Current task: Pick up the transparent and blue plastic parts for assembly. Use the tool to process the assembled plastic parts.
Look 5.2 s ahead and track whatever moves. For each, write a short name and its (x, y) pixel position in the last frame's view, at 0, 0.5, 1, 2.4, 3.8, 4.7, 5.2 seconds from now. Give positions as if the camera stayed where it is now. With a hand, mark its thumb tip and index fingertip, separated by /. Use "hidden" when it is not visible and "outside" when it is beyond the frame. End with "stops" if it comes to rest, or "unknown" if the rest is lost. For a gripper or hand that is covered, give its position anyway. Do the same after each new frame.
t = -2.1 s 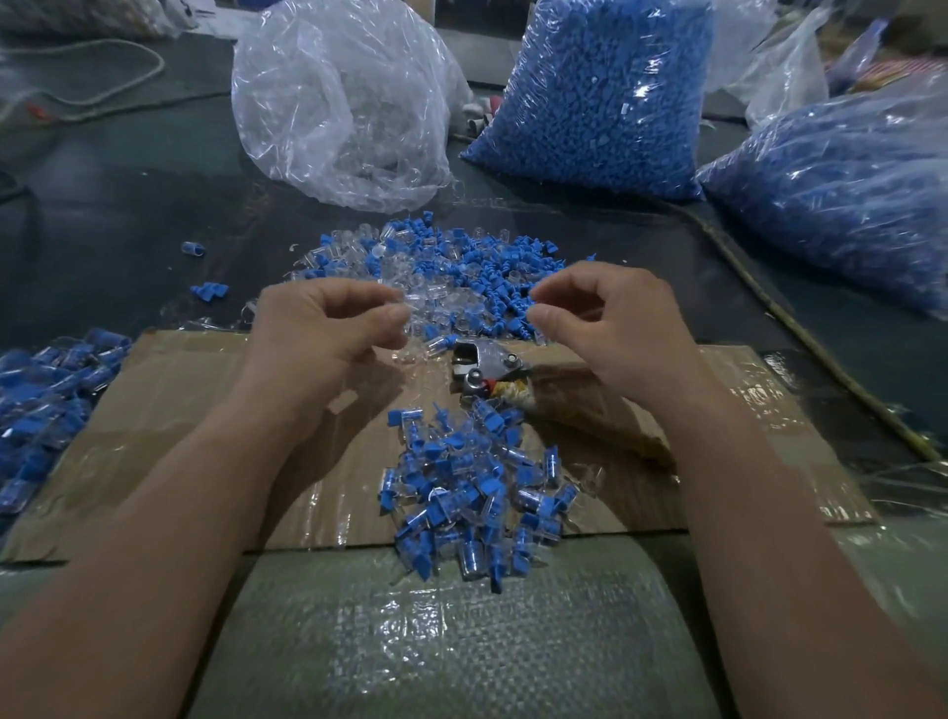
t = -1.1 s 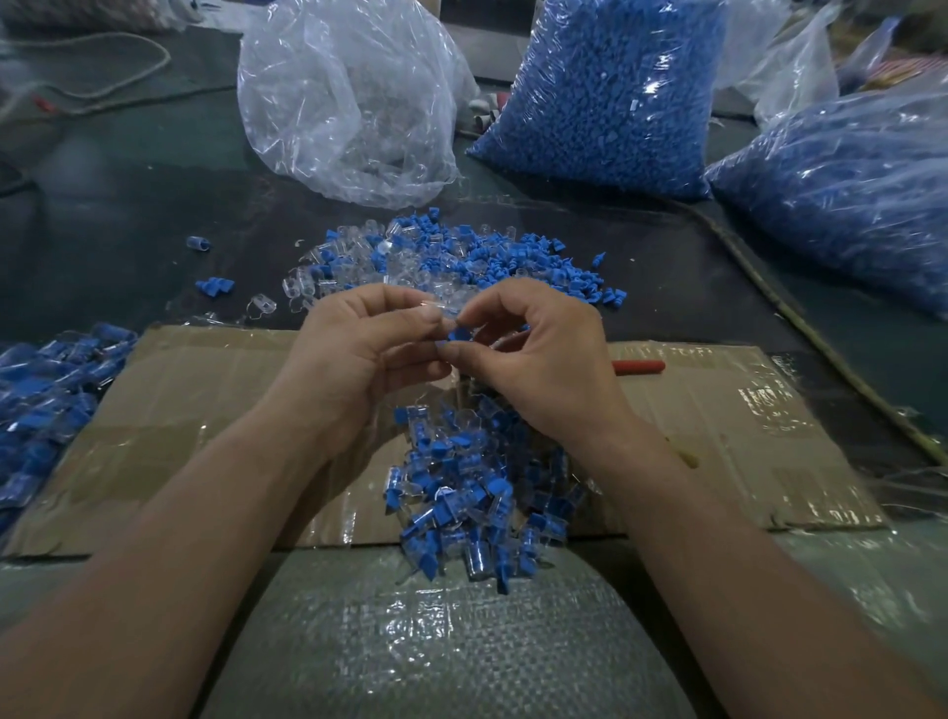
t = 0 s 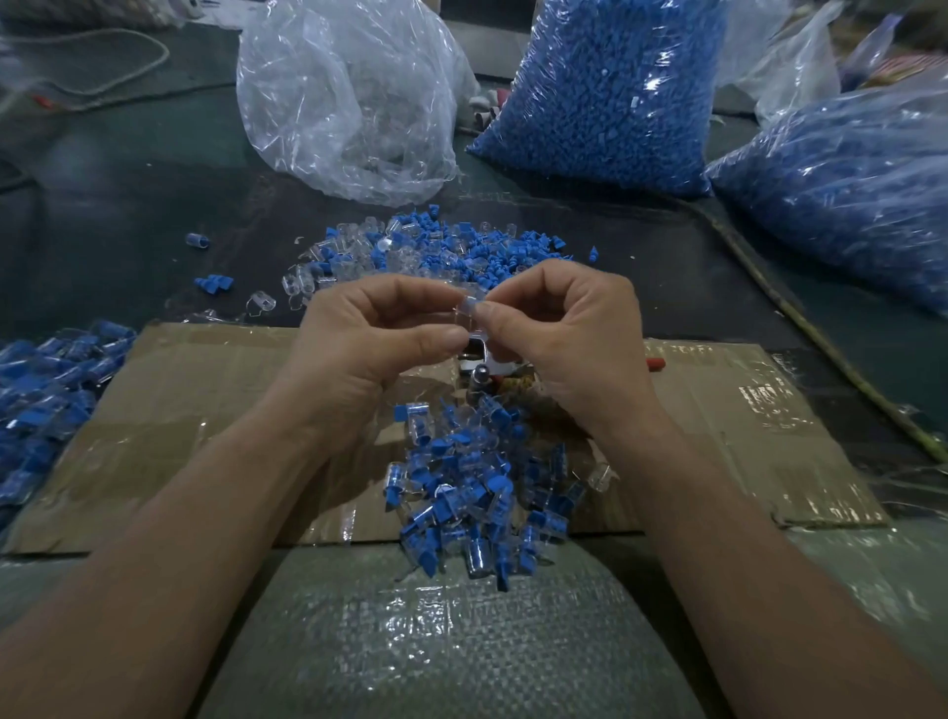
pliers with taped yellow and red handles: (498, 377) (498, 377) (498, 377) (498, 377) (532, 385) (541, 296) (502, 314)
transparent plastic cap: (465, 314) (453, 319) (450, 318) (452, 324) (427, 313) (416, 298) (424, 294)
small blue plastic insert: (474, 304) (460, 315) (457, 317) (462, 322) (431, 306) (411, 287) (419, 287)
left hand: (468, 347)/(466, 303) (457, 326)/(455, 314) (462, 331)/(456, 314) (446, 344)/(457, 333) (428, 323)/(422, 314) (411, 301)/(409, 291) (424, 295)/(417, 290)
right hand: (465, 308)/(479, 306) (446, 325)/(457, 315) (451, 330)/(444, 303) (469, 332)/(466, 272) (549, 430)/(533, 355) (536, 326)/(552, 310) (508, 354)/(508, 322)

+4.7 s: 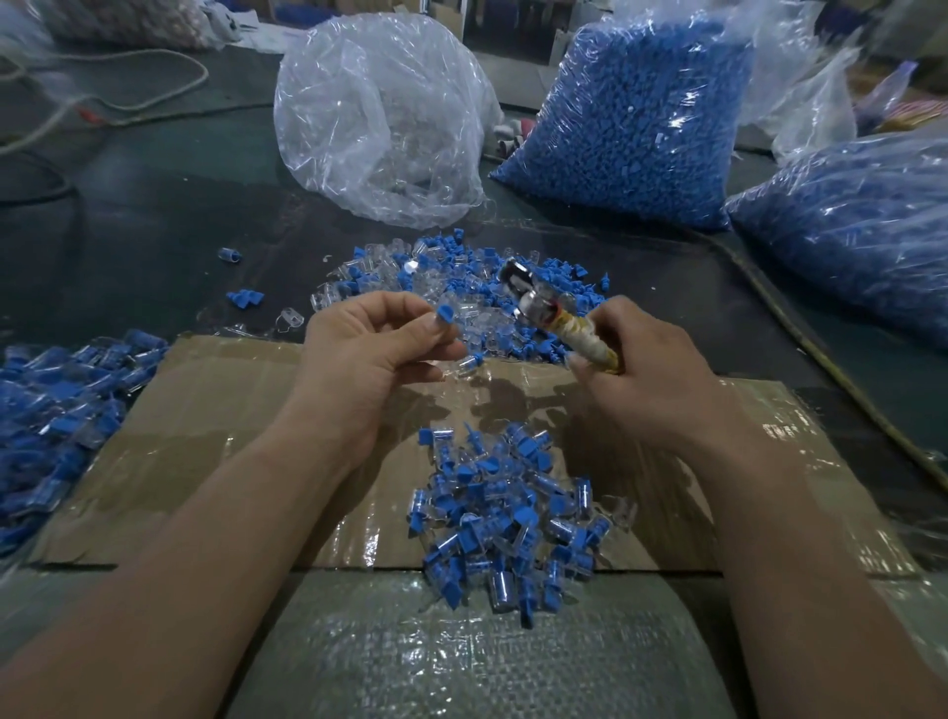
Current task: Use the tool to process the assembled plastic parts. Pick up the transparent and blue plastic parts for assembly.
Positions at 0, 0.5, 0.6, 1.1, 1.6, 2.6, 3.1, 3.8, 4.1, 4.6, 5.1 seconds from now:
pliers with taped yellow and red handles: (570, 328) (531, 344) (528, 347) (525, 353) (522, 353) (563, 388) (563, 409) (659, 396) stops
left hand: (444, 329)/(442, 318) (456, 322)/(450, 317) (456, 325)/(451, 317) (452, 329)/(452, 321) (447, 327)/(447, 320) (509, 430)/(510, 420) (402, 319)/(408, 300) (478, 370)/(491, 326) (470, 367)/(489, 335) (467, 374)/(485, 342) (469, 380)/(489, 356)
right hand: (562, 356)/(579, 341) (533, 383)/(535, 351) (529, 385)/(533, 352) (534, 393)/(533, 372) (530, 390)/(525, 369) (546, 435)/(567, 370) (560, 461)/(557, 382) (528, 353)/(528, 325) (484, 355)/(474, 329) (481, 370)/(456, 342) (474, 396)/(451, 332)

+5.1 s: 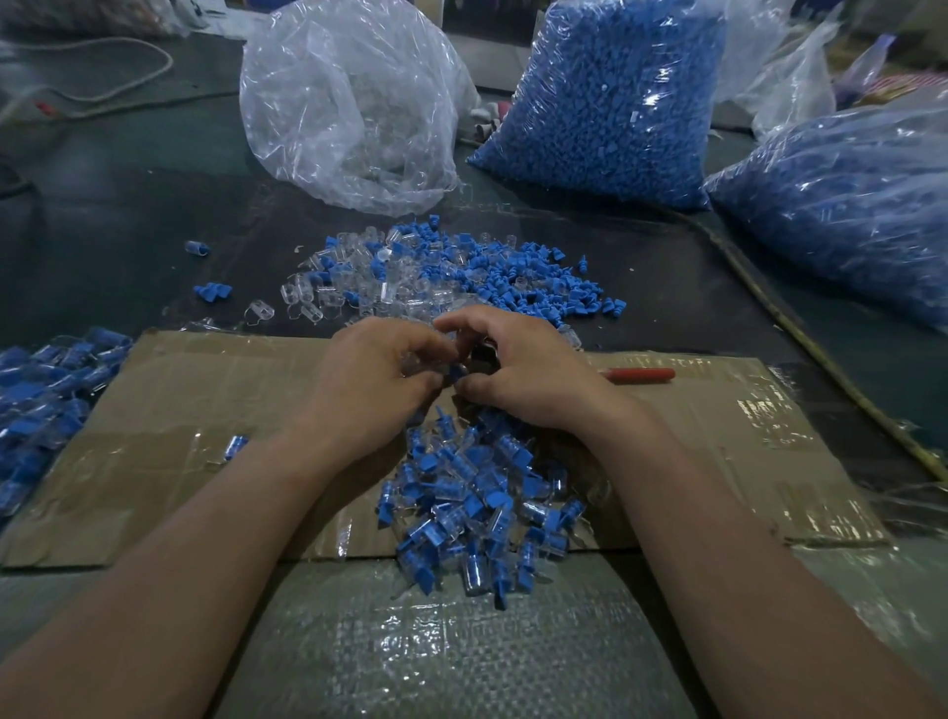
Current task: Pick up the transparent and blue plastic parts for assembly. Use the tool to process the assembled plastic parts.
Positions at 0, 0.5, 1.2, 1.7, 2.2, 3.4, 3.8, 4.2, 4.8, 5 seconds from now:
transparent plastic cap: (431, 365) (431, 359) (416, 334) (441, 332) (436, 338) (456, 334) (442, 342) (442, 347) stops
small blue plastic insert: hidden hidden (492, 304) (454, 322) (449, 325) (466, 326) (451, 340) (459, 339) (459, 348) (454, 351)
left hand: (443, 367)/(463, 341) (431, 369)/(444, 336) (425, 344)/(432, 310) (449, 350)/(455, 319) (446, 344)/(451, 322) (467, 348)/(464, 333) (447, 348)/(445, 338) (436, 352)/(460, 342) (455, 359)/(455, 345) (452, 365)/(453, 351)
right hand: (449, 382)/(424, 318) (441, 383)/(419, 331) (481, 312)/(464, 284) (446, 332)/(456, 318) (437, 344)/(452, 334) (449, 356)/(466, 316) (434, 373)/(439, 322) (451, 356)/(447, 303) (448, 360)/(442, 313) (447, 364)/(438, 316)

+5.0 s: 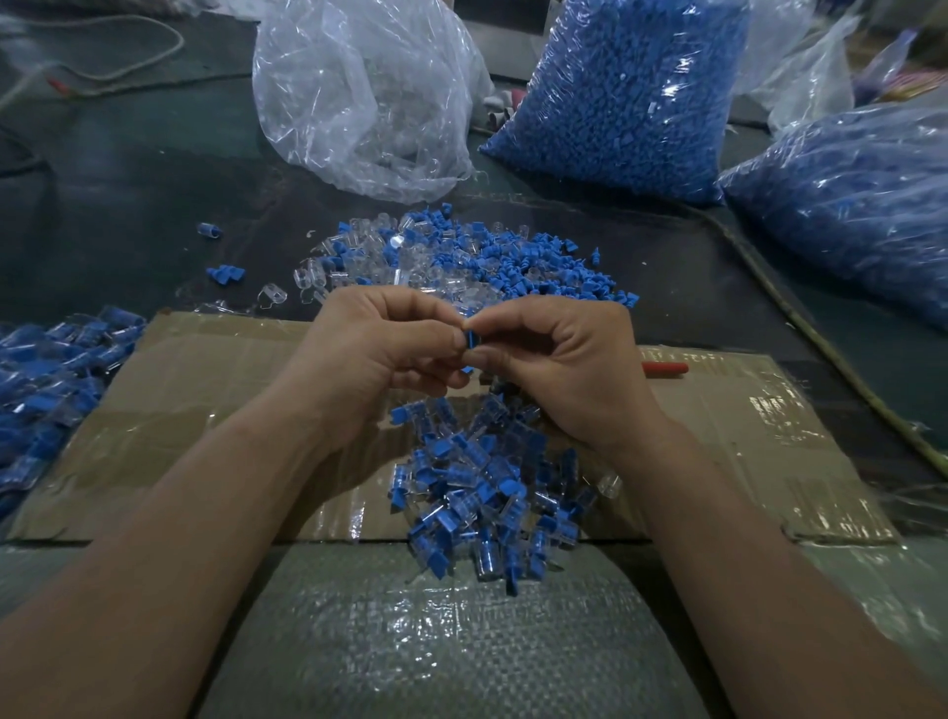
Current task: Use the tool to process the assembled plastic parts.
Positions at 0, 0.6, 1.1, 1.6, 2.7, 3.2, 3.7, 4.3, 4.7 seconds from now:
pliers with taped yellow and red handles: (661, 368) (556, 384) (558, 365) (563, 289) (511, 327) (506, 328) (561, 315) (550, 364) (557, 368)
transparent plastic cap: (462, 340) (444, 317) (444, 309) (438, 294) (439, 291) (434, 292) (457, 332) hidden hidden
small blue plastic insert: (470, 338) (448, 311) (441, 298) (434, 283) (433, 287) (428, 287) (463, 328) hidden hidden
left hand: (468, 352)/(468, 338) (445, 319)/(442, 310) (435, 310)/(436, 299) (435, 295)/(433, 284) (438, 297)/(437, 286) (436, 291)/(432, 284) (453, 334)/(455, 328) (467, 344)/(477, 343) (434, 365)/(423, 353)
right hand: (461, 351)/(454, 303) (573, 436)/(550, 347) (572, 396)/(564, 369) (576, 334)/(564, 296) (522, 364)/(516, 337) (508, 364)/(506, 336) (545, 354)/(561, 318) (533, 411)/(549, 345) (535, 418)/(547, 337)

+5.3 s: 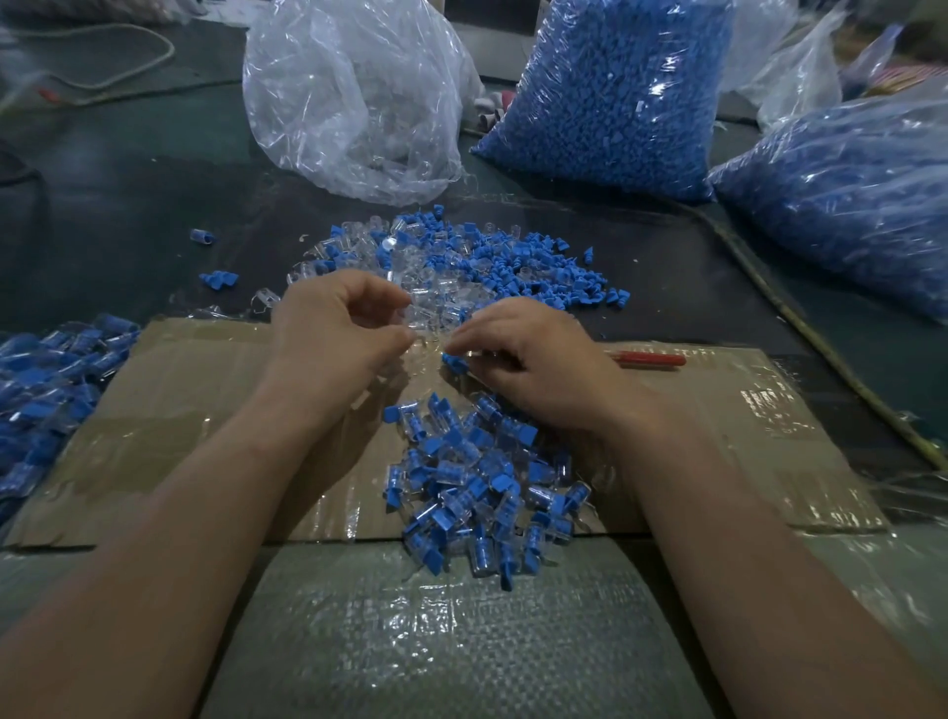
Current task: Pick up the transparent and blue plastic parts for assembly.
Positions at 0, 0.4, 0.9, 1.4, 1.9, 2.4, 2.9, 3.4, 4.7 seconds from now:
transparent plastic cap: (407, 319) (421, 319) (430, 323) (449, 319) (451, 333) (454, 333) (451, 331) (448, 325) (449, 340)
small blue plastic insert: (453, 362) (451, 367) (462, 358) (465, 312) (459, 323) (458, 323) (461, 322) (455, 327) (455, 340)
left hand: (414, 335)/(414, 306) (428, 337)/(422, 307) (435, 343)/(432, 318) (448, 343)/(453, 315) (444, 330)/(454, 311) (446, 333)/(466, 314) (444, 337)/(459, 317) (451, 336)/(446, 328) (453, 359)/(450, 343)
right hand: (464, 358)/(437, 336) (451, 371)/(441, 353) (462, 332)/(450, 336) (475, 305)/(461, 285) (464, 332)/(454, 317) (454, 328)/(471, 326) (461, 327)/(451, 315) (445, 346)/(441, 313) (453, 348)/(445, 312)

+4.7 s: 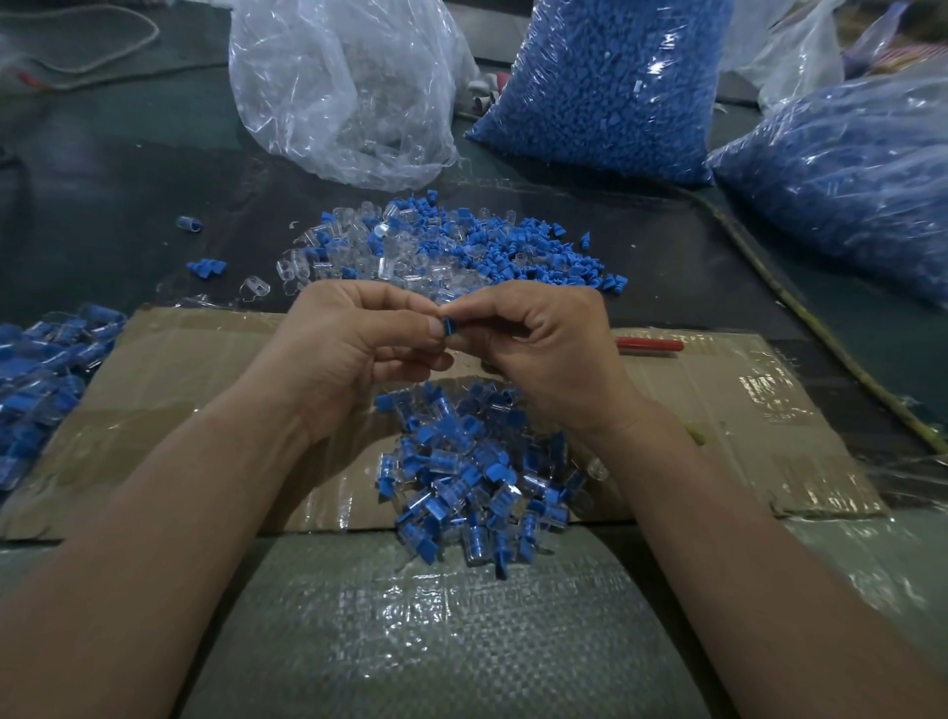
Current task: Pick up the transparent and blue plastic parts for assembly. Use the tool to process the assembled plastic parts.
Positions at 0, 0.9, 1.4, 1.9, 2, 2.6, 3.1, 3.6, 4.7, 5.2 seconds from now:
pliers with taped yellow and red handles: (643, 344) (538, 348) (545, 275) (489, 307) (489, 307) (487, 315) (480, 314) (527, 310) (517, 351) (511, 354)
transparent plastic cap: (441, 326) (430, 315) (426, 298) (412, 279) (413, 279) (412, 285) (405, 284) (449, 342) hidden hidden
small blue plastic insert: (447, 326) (431, 307) (422, 287) (408, 270) (408, 270) (407, 280) (401, 280) (459, 340) hidden hidden
left hand: (446, 345)/(442, 329) (430, 325)/(427, 315) (417, 301)/(411, 288) (408, 283)/(408, 275) (410, 284)/(407, 276) (407, 291)/(408, 282) (403, 288)/(404, 281) (447, 333)/(452, 333) (485, 397)/(486, 376) (385, 263)/(389, 287)
right hand: (446, 335)/(438, 298) (551, 386)/(549, 346) (563, 315)/(553, 287) (506, 347)/(507, 311) (506, 347)/(507, 311) (500, 356)/(494, 330) (494, 354)/(494, 330) (512, 354)/(531, 299) (500, 395)/(513, 322) (511, 368)/(508, 317)

